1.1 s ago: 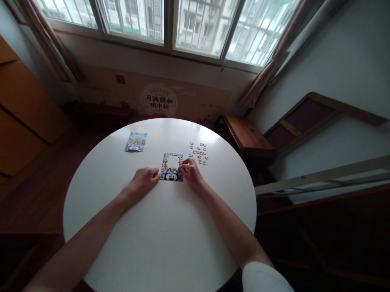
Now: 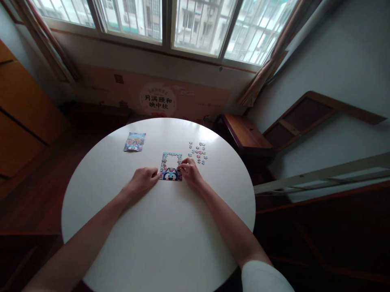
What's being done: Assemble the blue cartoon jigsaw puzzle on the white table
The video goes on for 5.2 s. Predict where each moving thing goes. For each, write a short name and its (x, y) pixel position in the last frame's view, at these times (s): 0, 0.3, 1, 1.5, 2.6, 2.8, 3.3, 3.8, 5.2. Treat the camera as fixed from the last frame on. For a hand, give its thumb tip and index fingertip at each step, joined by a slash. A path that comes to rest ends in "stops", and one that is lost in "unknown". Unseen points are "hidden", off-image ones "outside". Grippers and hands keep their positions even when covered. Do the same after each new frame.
left hand: (161, 174)/(154, 179) (161, 173)/(155, 179) (161, 173)/(162, 166) stops
right hand: (181, 168)/(176, 170) (181, 168)/(177, 170) (181, 168)/(177, 170) (181, 167)/(177, 169) (182, 168)/(177, 170) (182, 168)/(177, 170) (187, 164)/(182, 162) (183, 167)/(179, 167) (183, 168)/(179, 167)

